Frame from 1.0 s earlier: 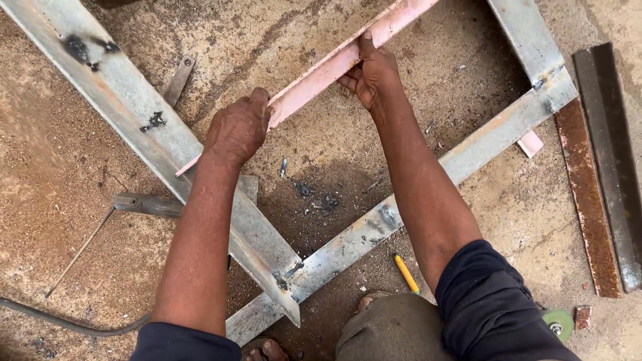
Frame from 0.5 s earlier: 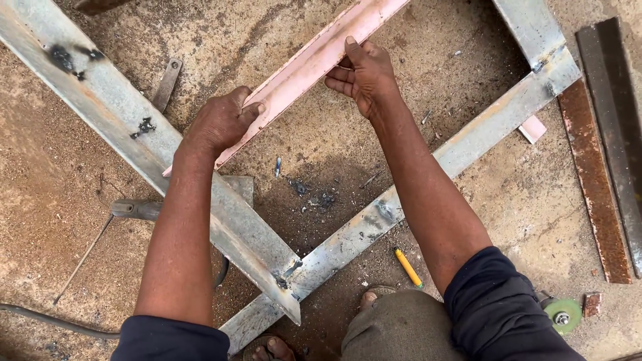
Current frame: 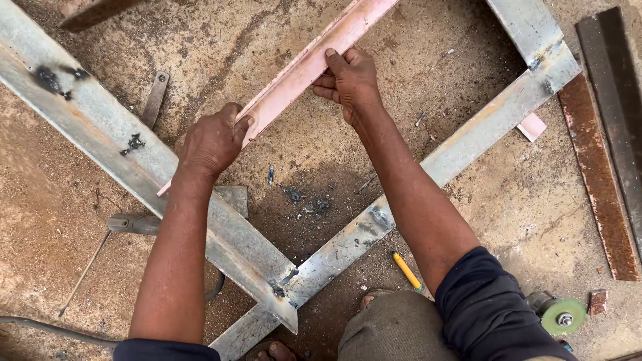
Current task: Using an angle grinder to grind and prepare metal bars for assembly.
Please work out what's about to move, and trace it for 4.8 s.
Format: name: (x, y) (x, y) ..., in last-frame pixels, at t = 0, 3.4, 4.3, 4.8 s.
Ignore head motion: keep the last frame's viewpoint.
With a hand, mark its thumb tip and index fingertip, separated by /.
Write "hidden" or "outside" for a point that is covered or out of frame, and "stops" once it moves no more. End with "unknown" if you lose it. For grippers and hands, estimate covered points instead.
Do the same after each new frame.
pink rusty angle bar: (299, 76) (283, 121) stops
blue rusty angle bar: hidden outside (441, 58) (391, 307)
left hand: (251, 122)/(238, 115) (281, 220)/(279, 216) (273, 221)/(264, 212) (273, 300)/(271, 336)
right hand: (331, 50)/(326, 60) outside (557, 86)/(550, 93) (377, 314)/(383, 312)

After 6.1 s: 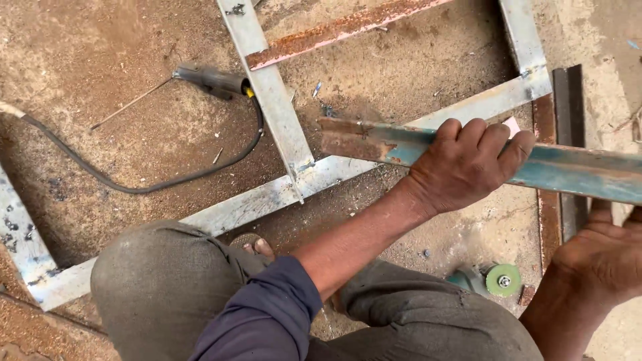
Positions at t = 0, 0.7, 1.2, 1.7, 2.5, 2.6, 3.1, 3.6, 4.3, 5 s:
blue rusty angle bar: (552, 168) (496, 95) (411, 106) (385, 85) (413, 77) (418, 74) (421, 72) (436, 62) (401, 75) (402, 78)
left hand: (517, 155)/(516, 134) (466, 150)/(497, 115) (376, 120)/(381, 88) (359, 99)/(363, 69) (357, 108)/(359, 76) (359, 110)/(358, 75) (358, 105)/(364, 71) (392, 96)/(382, 62) (397, 93)/(379, 72) (402, 95)/(382, 72)

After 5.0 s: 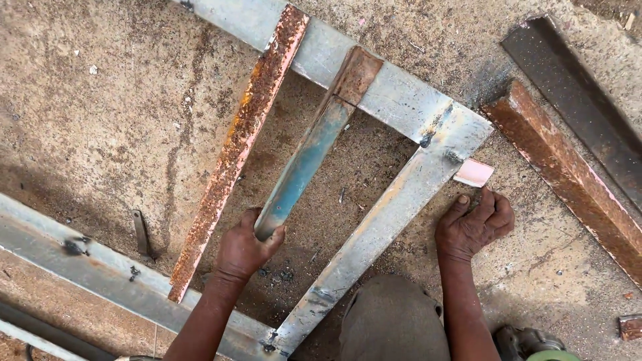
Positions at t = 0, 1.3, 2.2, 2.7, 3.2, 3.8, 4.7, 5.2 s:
blue rusty angle bar: (284, 198) (217, 293) outside outside outside (253, 328) (217, 360) outside
teal angle grinder with green disc: (530, 347) (530, 347) (530, 347) (530, 347) (530, 347) (530, 347) outside outside
left hand: (282, 229)/(258, 209) (245, 231)/(230, 212) outside (245, 349)/(266, 328) (249, 340)/(247, 308) (252, 302)/(255, 268) (251, 286)/(260, 271) outside
right hand: (464, 196)/(485, 188) outside outside outside outside/(386, 343) outside outside outside

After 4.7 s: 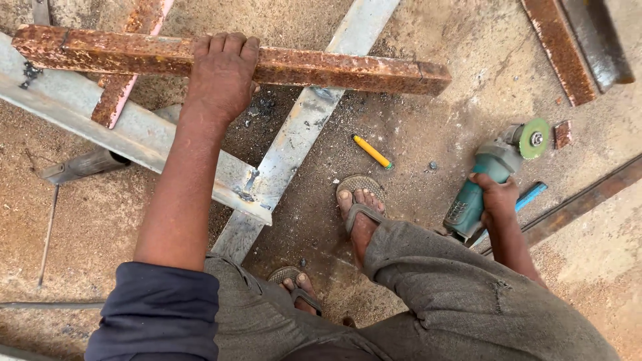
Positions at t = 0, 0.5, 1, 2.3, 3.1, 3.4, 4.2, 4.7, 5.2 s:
blue rusty angle bar: (233, 62) (139, 77) (139, 77) (140, 66) (216, 49) (222, 40) (226, 45) (219, 39) (208, 38)
teal angle grinder with green disc: (492, 175) outside hidden (571, 208) (479, 132) (454, 121) (441, 119) stops
left hand: (245, 71)/(254, 32) (463, 242)/(468, 163) outside (231, 65)/(181, 90) (202, 16)/(178, 29) (201, 13)/(175, 20) (202, 5)/(158, 22) (202, 4)/(160, 19) (199, 8)/(156, 22)
right hand: (474, 175)/(490, 167) outside unknown

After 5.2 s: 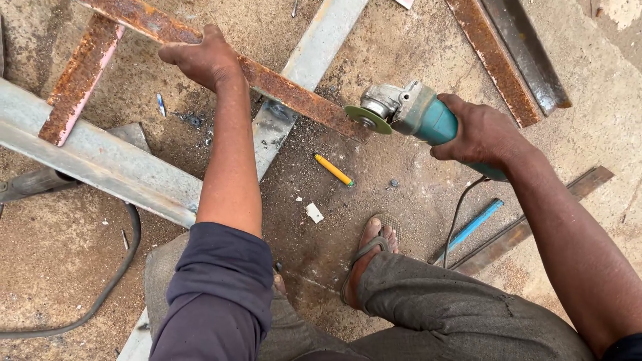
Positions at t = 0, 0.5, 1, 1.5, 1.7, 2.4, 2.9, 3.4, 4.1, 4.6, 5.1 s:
blue rusty angle bar: (216, 55) (226, 65) (215, 59) (202, 63) (201, 71) (250, 67) (257, 77) (246, 72) (231, 60) stops
teal angle grinder with green disc: (434, 120) (444, 120) (452, 124) (445, 119) (442, 117) (444, 106) (436, 101) (435, 103) stops
left hand: (204, 27)/(163, 42) (204, 29)/(163, 46) (210, 41)/(171, 63) (237, 56)/(197, 73) (235, 50)/(190, 74) (241, 43)/(207, 57) (239, 58)/(207, 62) (240, 48)/(197, 66) stops
right hand: (437, 156)/(439, 102) (445, 160)/(451, 101) (450, 162)/(455, 102) (452, 157)/(454, 98) (452, 155)/(450, 96) (450, 146)/(453, 84) (443, 139)/(446, 78) (442, 138)/(442, 79) (440, 140)/(436, 83) stops

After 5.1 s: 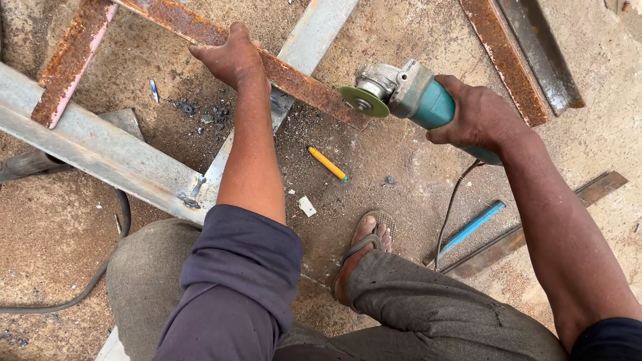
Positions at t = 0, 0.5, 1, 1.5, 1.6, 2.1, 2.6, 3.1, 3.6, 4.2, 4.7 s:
blue rusty angle bar: (223, 42) (226, 44) (224, 46) (231, 44) (231, 44) (230, 46) (228, 46) (230, 50) (231, 52) stops
left hand: (236, 32)/(190, 47) (234, 32)/(187, 47) (232, 31)/(185, 45) (237, 30)/(188, 45) (236, 30)/(188, 45) (234, 33)/(187, 46) (233, 33)/(186, 47) (234, 35)/(186, 52) (237, 38)/(189, 54) (237, 39)/(190, 56) (240, 42)/(194, 59)
right hand: (432, 142)/(437, 81) (432, 143)/(437, 81) (432, 146)/(438, 86) (430, 144)/(438, 83) (430, 145)/(439, 84) (428, 147)/(436, 84) (428, 146)/(437, 84) (429, 148)/(435, 86) (425, 149)/(429, 87) (425, 151)/(431, 90) (424, 151)/(429, 93)

